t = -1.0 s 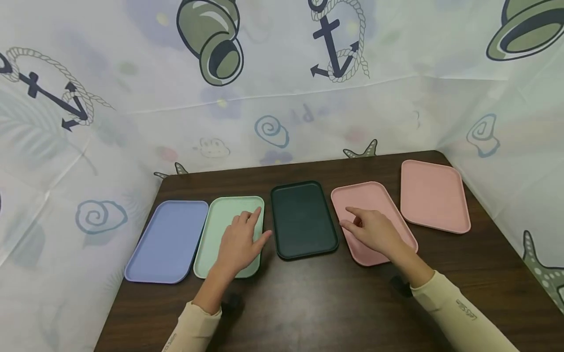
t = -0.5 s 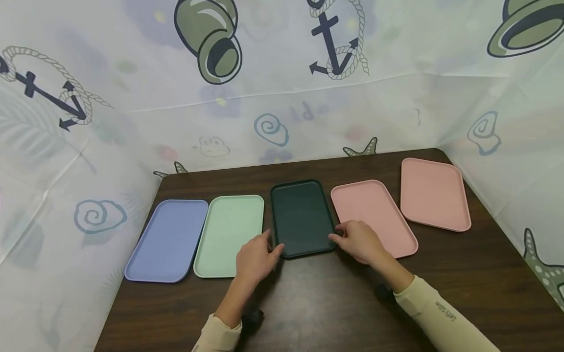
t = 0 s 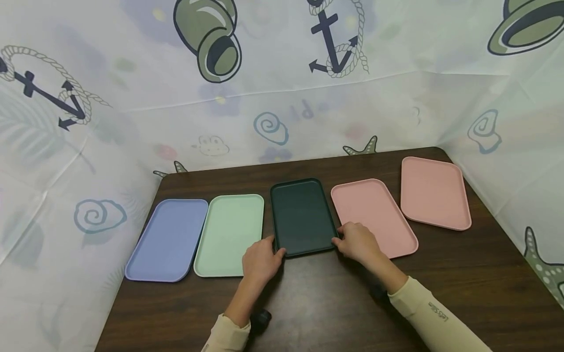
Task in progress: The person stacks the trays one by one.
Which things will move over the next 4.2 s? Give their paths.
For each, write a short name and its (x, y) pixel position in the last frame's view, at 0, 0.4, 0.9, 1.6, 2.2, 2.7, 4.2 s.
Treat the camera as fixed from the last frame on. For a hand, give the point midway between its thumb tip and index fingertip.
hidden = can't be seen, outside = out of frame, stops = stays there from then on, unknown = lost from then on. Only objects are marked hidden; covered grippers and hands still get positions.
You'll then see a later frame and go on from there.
dark green tray: (303, 217) (304, 217) (305, 208) (303, 205) stops
left hand: (273, 244) (272, 241) (271, 230) (272, 230) (274, 231) (321, 257) (340, 252)
right hand: (328, 236) (329, 234) (329, 231) (327, 229) (340, 224) (408, 233) (402, 249)

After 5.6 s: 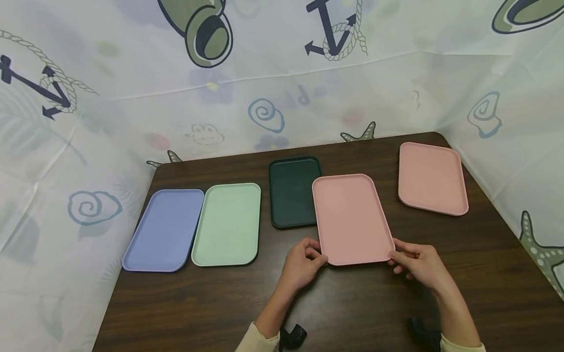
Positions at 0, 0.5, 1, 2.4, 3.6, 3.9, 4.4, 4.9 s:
pink tray: (352, 218) (325, 217) (305, 210) (299, 189) (300, 186) stops
left hand: (317, 252) (292, 254) (273, 246) (263, 218) (264, 215) (264, 221) (220, 241) (187, 262)
right hand: (382, 245) (355, 241) (333, 232) (322, 212) (322, 211) (326, 212) (316, 221) (266, 251)

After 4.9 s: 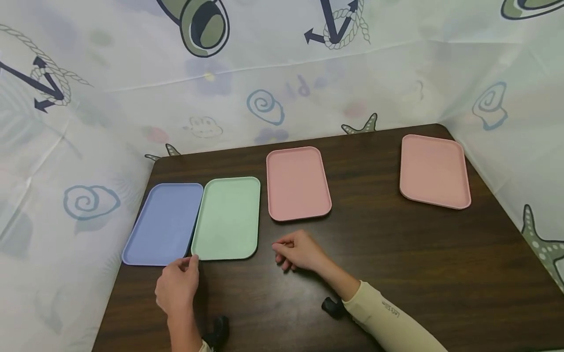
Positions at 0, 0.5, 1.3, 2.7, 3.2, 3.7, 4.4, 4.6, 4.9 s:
light green tray: (227, 217) (227, 217) (233, 220) (238, 220) (256, 210) (276, 202) (296, 189) stops
left hand: (186, 257) (187, 251) (195, 257) (210, 258) (228, 248) (245, 234) (261, 213) stops
right hand: (266, 246) (248, 245) (256, 239) (269, 230) (287, 223) (304, 218) (321, 211) (321, 208) (321, 206)

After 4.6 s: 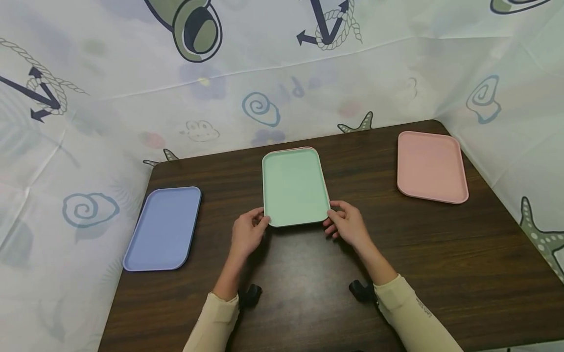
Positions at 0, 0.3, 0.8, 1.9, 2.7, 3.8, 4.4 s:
left hand: (261, 212) (261, 211) (262, 208) (263, 207) (270, 227) (370, 212) (398, 192)
right hand: (320, 207) (320, 205) (320, 201) (320, 198) (335, 209) (456, 195) (461, 196)

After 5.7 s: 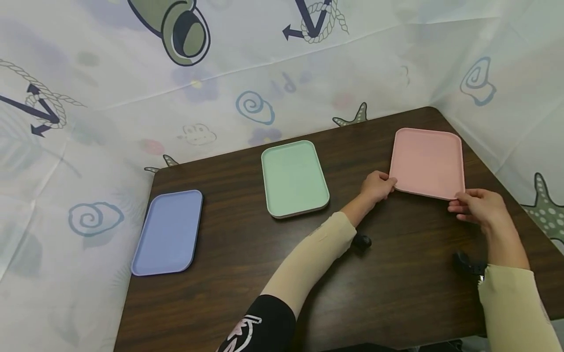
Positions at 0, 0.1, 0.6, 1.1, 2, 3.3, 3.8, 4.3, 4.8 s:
pink tray: (427, 163) (426, 166) (420, 164) (391, 163) (315, 192) (297, 183) (296, 180) (295, 175) (295, 173)
left hand: (384, 179) (384, 181) (377, 185) (352, 195) (286, 233) (264, 217) (264, 210) (264, 204) (262, 202)
right hand: (446, 192) (446, 195) (443, 197) (421, 199) (348, 217) (322, 206) (321, 202) (319, 196) (317, 193)

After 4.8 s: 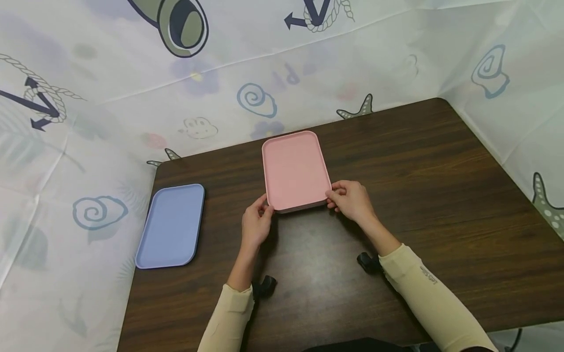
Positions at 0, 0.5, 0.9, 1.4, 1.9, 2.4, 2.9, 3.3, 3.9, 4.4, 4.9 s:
blue tray: (170, 226) (170, 226) (170, 226) (170, 226) (170, 226) (170, 226) (170, 226) (170, 226) (171, 224) (177, 227) (190, 226)
left hand: (263, 199) (263, 198) (263, 199) (264, 205) (249, 224) (225, 239) (175, 254) (133, 265) (132, 256) (141, 263) (165, 265)
right hand: (319, 191) (319, 190) (320, 189) (320, 189) (310, 194) (265, 232) (243, 246) (228, 248) (222, 242) (222, 243) (219, 237)

